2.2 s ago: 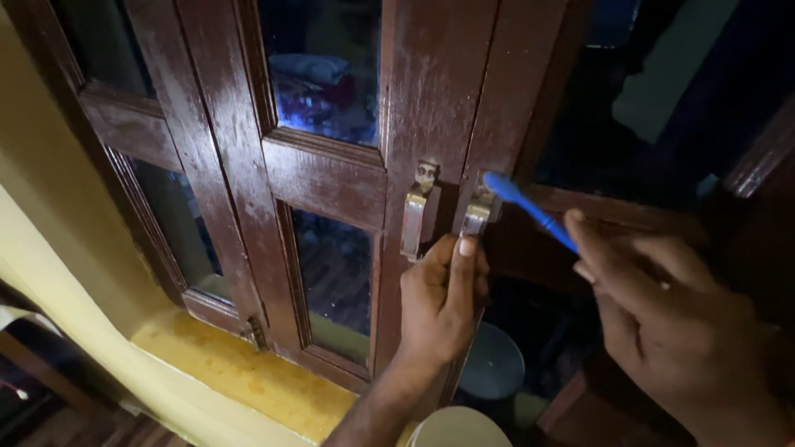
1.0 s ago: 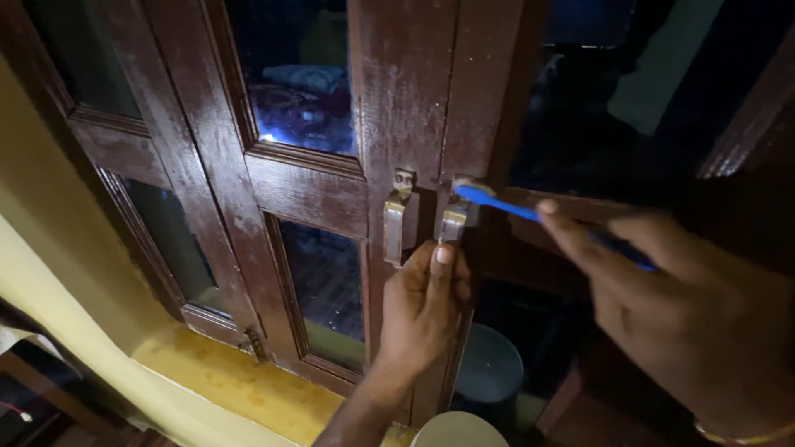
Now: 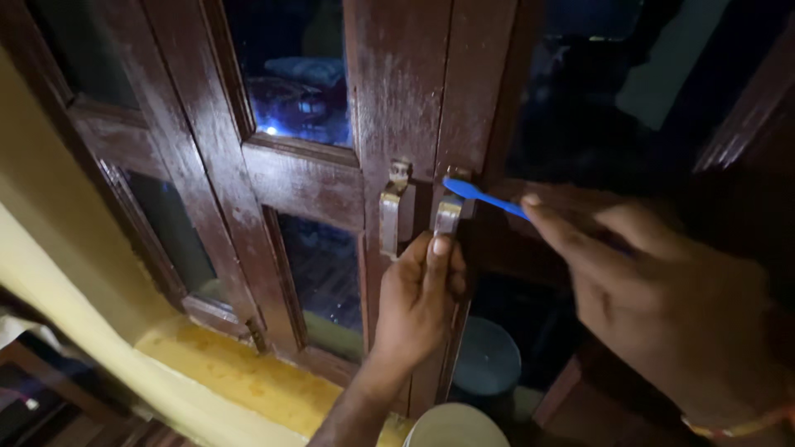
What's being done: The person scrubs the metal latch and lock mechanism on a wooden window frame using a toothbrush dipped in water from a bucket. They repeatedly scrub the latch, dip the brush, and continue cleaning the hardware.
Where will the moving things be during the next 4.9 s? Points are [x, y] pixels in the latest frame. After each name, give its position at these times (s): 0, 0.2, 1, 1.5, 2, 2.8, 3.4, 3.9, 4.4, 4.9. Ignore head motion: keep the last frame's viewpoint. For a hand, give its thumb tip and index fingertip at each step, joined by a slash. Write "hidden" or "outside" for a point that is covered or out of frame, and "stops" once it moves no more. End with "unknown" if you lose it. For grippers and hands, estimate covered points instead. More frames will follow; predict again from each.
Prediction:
blue toothbrush: [528, 214] [509, 198] [527, 209] [527, 225] [513, 217] [515, 236] [483, 244] [508, 337] outside outside
left hand: [440, 240]/[458, 272] [434, 240]/[453, 269] [439, 241]/[458, 271] [435, 237]/[451, 264] [437, 239]/[456, 266] [419, 243]/[442, 268] [419, 238]/[441, 263] [419, 242]/[438, 258] [405, 306]/[395, 274] [412, 337]/[410, 319]
right hand: [566, 247]/[538, 205] [553, 229]/[521, 193] [569, 245]/[534, 204] [566, 258]/[529, 217] [557, 251]/[520, 209] [526, 267]/[520, 219] [498, 282]/[492, 232] [515, 358]/[524, 320] outside outside

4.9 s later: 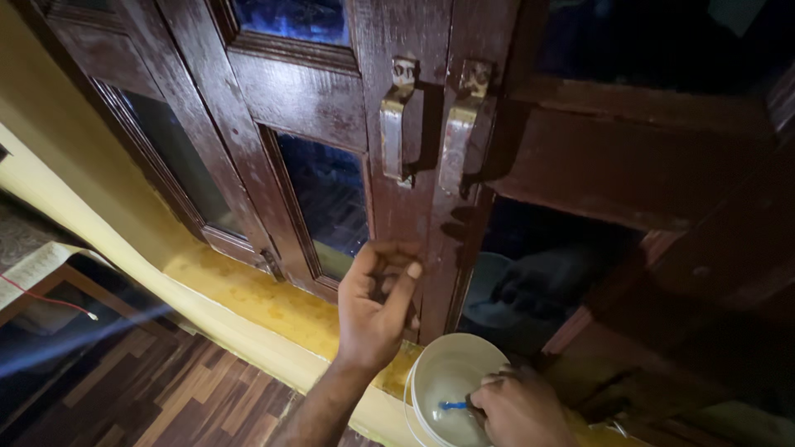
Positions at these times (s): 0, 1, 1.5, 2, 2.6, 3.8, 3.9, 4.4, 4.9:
blue toothbrush: [470, 405] [562, 170] [587, 148] [576, 135] [582, 157] [543, 179] [514, 215] [505, 227] [502, 222]
left hand: [415, 269]/[414, 251] [439, 162]/[429, 142] [433, 169]/[424, 153] [429, 170]/[416, 155] [431, 178]/[417, 164] [423, 188]/[412, 181] [424, 187]/[414, 180] [424, 197]/[417, 169] [423, 198]/[418, 172]
right hand: [479, 412]/[481, 411] [569, 188]/[589, 153] [610, 165]/[626, 136] [592, 157]/[612, 131] [582, 166]/[598, 141] [552, 198]/[552, 170] [522, 238]/[526, 212] [528, 239]/[528, 263] [506, 250]/[519, 224]

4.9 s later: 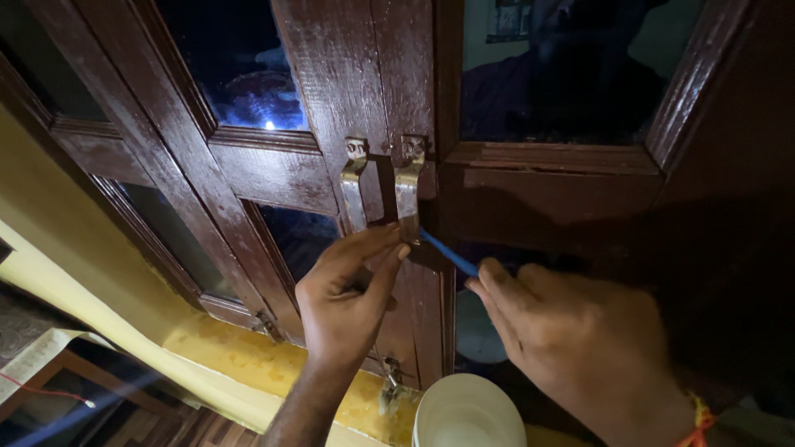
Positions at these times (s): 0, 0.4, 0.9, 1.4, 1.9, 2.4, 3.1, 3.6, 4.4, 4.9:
blue toothbrush: [472, 269] [479, 271] [476, 280] [488, 228] [482, 237] [473, 241] [471, 265] [481, 235] [490, 205] [472, 258]
left hand: [400, 254]/[394, 232] [407, 254]/[391, 220] [406, 259]/[381, 208] [401, 267]/[400, 232] [394, 258]/[394, 228] [386, 260]/[395, 232] [397, 261]/[395, 231] [386, 252]/[388, 214] [372, 252]/[404, 233] [350, 251]/[392, 234]
right hand: [478, 296]/[488, 270] [492, 286]/[484, 296] [486, 294]/[474, 292] [496, 252]/[498, 212] [497, 266]/[488, 225] [485, 271]/[475, 230] [494, 288]/[476, 262] [502, 262]/[485, 228] [513, 236]/[498, 201] [485, 279]/[472, 258]

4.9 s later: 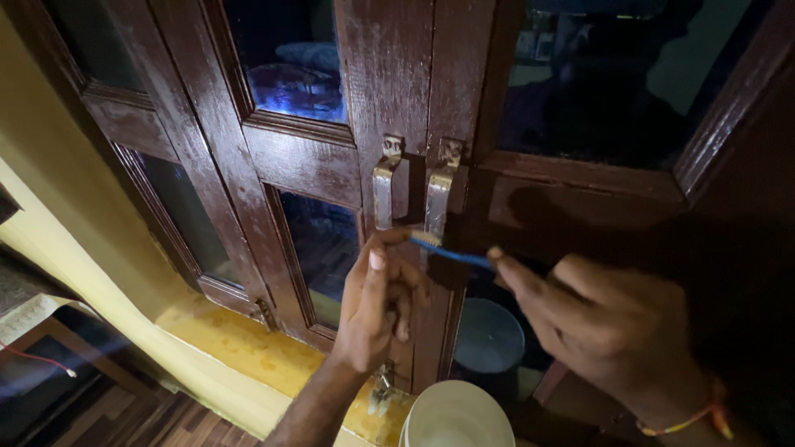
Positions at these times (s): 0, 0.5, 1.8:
blue toothbrush: [492, 263] [507, 240] [458, 417]
left hand: [371, 246]/[410, 233] [365, 257]/[425, 248] [417, 381]/[408, 363]
right hand: [503, 285]/[492, 263] [529, 265]/[508, 240] [468, 425]/[471, 423]

